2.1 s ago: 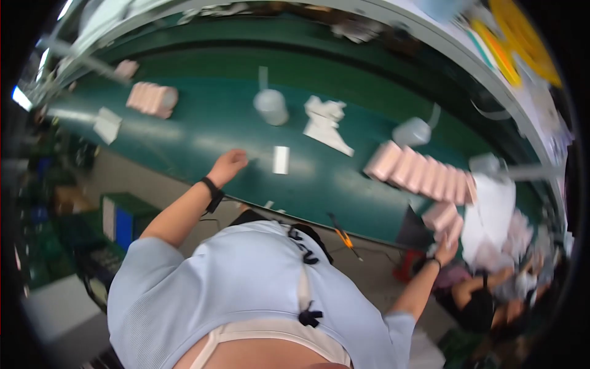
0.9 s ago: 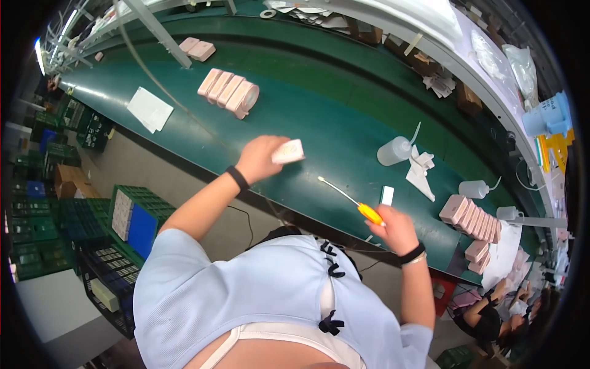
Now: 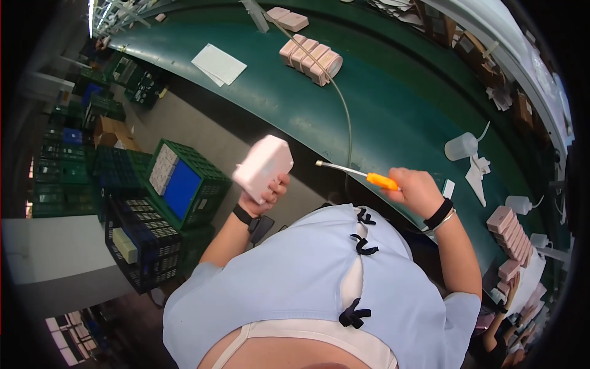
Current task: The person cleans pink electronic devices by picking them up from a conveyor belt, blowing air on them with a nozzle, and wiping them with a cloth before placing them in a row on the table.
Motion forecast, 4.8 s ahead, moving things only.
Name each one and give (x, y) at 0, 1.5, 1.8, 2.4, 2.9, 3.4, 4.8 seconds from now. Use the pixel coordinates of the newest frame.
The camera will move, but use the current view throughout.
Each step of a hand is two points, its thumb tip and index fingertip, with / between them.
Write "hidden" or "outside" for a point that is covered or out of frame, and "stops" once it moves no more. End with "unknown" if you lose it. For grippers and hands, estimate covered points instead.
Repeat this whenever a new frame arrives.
orange air blow gun: (381, 182) (443, 269) (452, 264) (452, 264) (452, 264) (452, 264) (427, 279)
small white wiping cloth: hidden (427, 262) (439, 227) (422, 191) (468, 228) (484, 281) (417, 282)
pink electronic device: (264, 168) (371, 152) (393, 161) (411, 137) (440, 148) (504, 257) (510, 282)
pink electronic device: (294, 21) (294, 21) (294, 21) (294, 21) (294, 21) (294, 21) (361, 53)
left hand: (265, 164)/(284, 163) (361, 126)/(386, 138) (383, 135)/(401, 149) (418, 141)/(440, 150) (449, 148)/(471, 156) (514, 242)/(515, 237) (362, 46)/(356, 50)
right hand: (383, 198)/(396, 189) (441, 258)/(437, 257) (449, 224)/(448, 217) (417, 215)/(413, 206) (472, 222)/(470, 212) (501, 280)/(499, 266) (428, 272)/(429, 269)

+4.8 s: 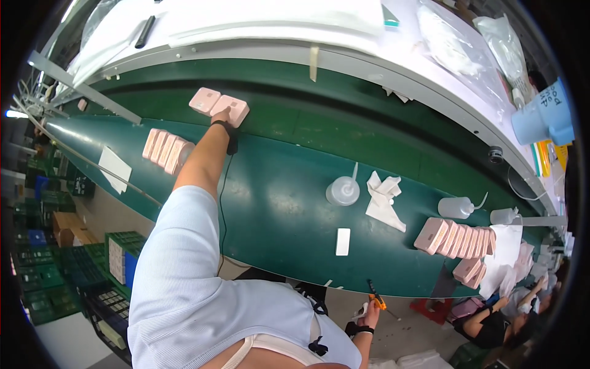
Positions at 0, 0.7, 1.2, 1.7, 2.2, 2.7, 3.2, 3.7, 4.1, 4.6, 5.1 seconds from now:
orange air blow gun: (378, 301) (346, 276) (317, 273) (308, 294) (359, 300) (394, 294) (403, 305) (403, 305) (403, 305) (403, 305) (415, 304)
small white wiping cloth: (360, 313) hidden hidden hidden hidden (375, 299) (392, 331) (451, 315) (454, 290) (372, 306) hidden
pink electronic device: (230, 111) (261, 165) (222, 262) (213, 259) (259, 253) (335, 266) (398, 304) (471, 308) (483, 277) stops
pink electronic device: (205, 101) (205, 101) (205, 101) (205, 101) (205, 101) (205, 101) (205, 101) (205, 101) (205, 101) (205, 101) (319, 136)
left hand: (228, 103)/(226, 108) (240, 168)/(251, 163) (212, 267)/(223, 257) (201, 282)/(188, 260) (248, 271)/(245, 243) (329, 282)/(337, 268) (388, 314)/(397, 292) (321, 265)/(319, 258) (266, 247)/(264, 243) (296, 130)/(292, 132) (309, 128)/(309, 128)
right hand: (369, 302)/(371, 297) (339, 283)/(343, 271) (311, 293)/(325, 285) (307, 312)/(320, 303) (352, 316)/(356, 306) (392, 292)/(394, 287) (390, 321)/(401, 303) (463, 307)/(470, 305) (461, 287)/(468, 286) (380, 299)/(387, 292) (404, 305)/(412, 302)

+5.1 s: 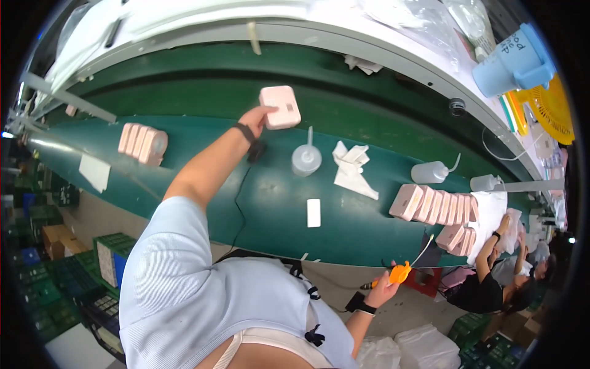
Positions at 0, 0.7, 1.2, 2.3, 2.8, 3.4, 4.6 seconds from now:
orange air blow gun: (399, 273) (302, 257) (292, 277) (369, 267) (379, 270) stops
small white wiping cloth: hidden hidden hidden (352, 278) (356, 281) (398, 311) hidden
pink electronic device: (279, 107) (207, 251) (187, 265) (302, 238) (378, 243) (409, 261) (444, 247)
left hand: (273, 102)/(273, 103) (197, 247)/(204, 234) (176, 269)/(175, 252) (297, 248)/(318, 246) (384, 255)/(388, 245) (410, 282)/(417, 260) (213, 235)/(212, 227)
right hand: (388, 274)/(396, 271) (307, 267)/(315, 260) (297, 288)/(305, 279) (357, 266)/(356, 263) (362, 264)/(360, 259) (413, 298)/(419, 292) (414, 269)/(420, 266)

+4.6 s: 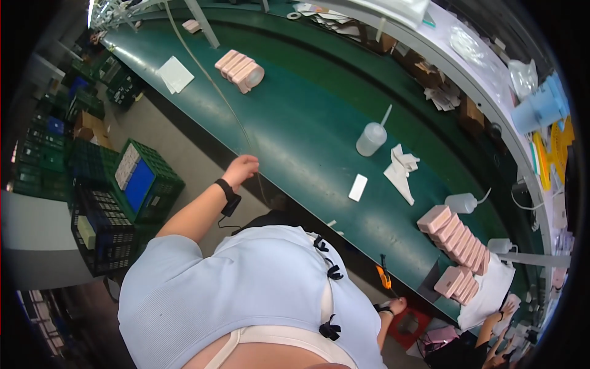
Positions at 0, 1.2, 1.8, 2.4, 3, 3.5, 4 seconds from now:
orange air blow gun: (383, 277) (315, 189) (290, 157) (274, 153) (363, 248) (385, 268) (385, 268)
pink electronic device: (250, 77) (254, 111) (206, 121) (204, 120) (240, 131) (284, 146) (305, 155)
left hand: (259, 167)/(260, 162) (257, 112)/(266, 102) (213, 121)/(232, 127) (201, 112)/(212, 107) (240, 117)/(254, 128) (277, 127)/(294, 141) (292, 141)/(308, 150)
right hand: (409, 300)/(415, 300) (311, 201)/(328, 196) (292, 175)/(312, 171) (278, 175)/(298, 173) (356, 240)/(365, 241) (372, 261)/(368, 262) (350, 206)/(369, 207)

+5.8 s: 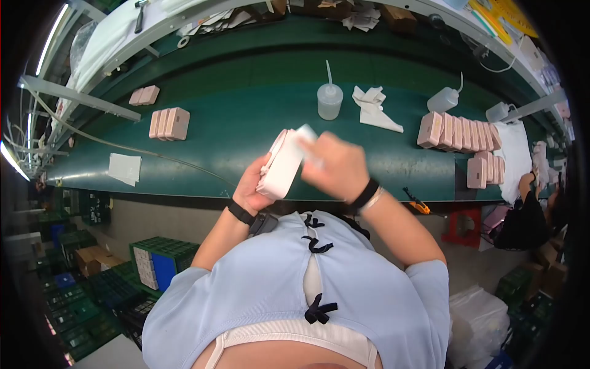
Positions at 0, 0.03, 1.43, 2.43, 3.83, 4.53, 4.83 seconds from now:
orange air blow gun: (419, 206) (419, 206) (390, 181) (345, 203) (414, 220) (387, 234) (374, 195)
white rectangular sponge pad: (307, 137) (316, 131) (356, 173) stops
pink electronic device: (282, 163) (285, 164) (242, 202) (274, 174) (470, 174) stops
pink electronic device: (149, 95) (149, 95) (149, 95) (149, 95) (149, 95) (194, 47) (120, 21)
left hand: (267, 152)/(285, 152) (267, 152)/(285, 153) (230, 193)/(241, 190) (274, 174)/(256, 148) (246, 99)/(238, 103) (216, 75)/(216, 80) (236, 97)/(241, 96)
right hand: (315, 159)/(307, 136) (319, 154)/(313, 132) (386, 192)/(386, 181) (348, 219)/(349, 209) (408, 224)/(408, 221) (371, 233)/(379, 225) (359, 204)/(367, 188)

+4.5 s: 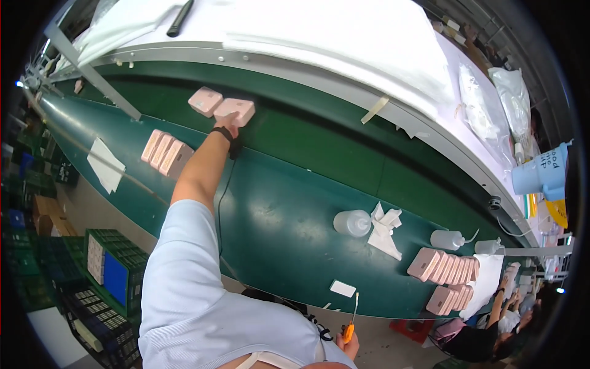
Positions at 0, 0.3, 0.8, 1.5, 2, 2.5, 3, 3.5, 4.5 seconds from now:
orange air blow gun: (348, 333) (352, 313) (322, 321) (320, 328) (372, 339) (377, 350) (376, 357) (377, 362) outside
pink electronic device: (235, 112) (263, 272) outside outside outside hidden outside outside (445, 306)
left hand: (236, 110)/(233, 116) (254, 175)/(259, 170) (231, 295)/(231, 275) (201, 314)/(192, 293) (294, 298)/(312, 298) (363, 317)/(388, 320) (389, 304)/(389, 283) (394, 329)/(414, 314) (416, 279)/(422, 283)
right hand: (336, 336)/(345, 329) (338, 321)/(350, 308) (323, 331)/(334, 322) (321, 338)/(333, 326) (362, 349)/(368, 337) (368, 355)/(376, 346) (369, 360)/(375, 353) (370, 362)/(373, 358) outside

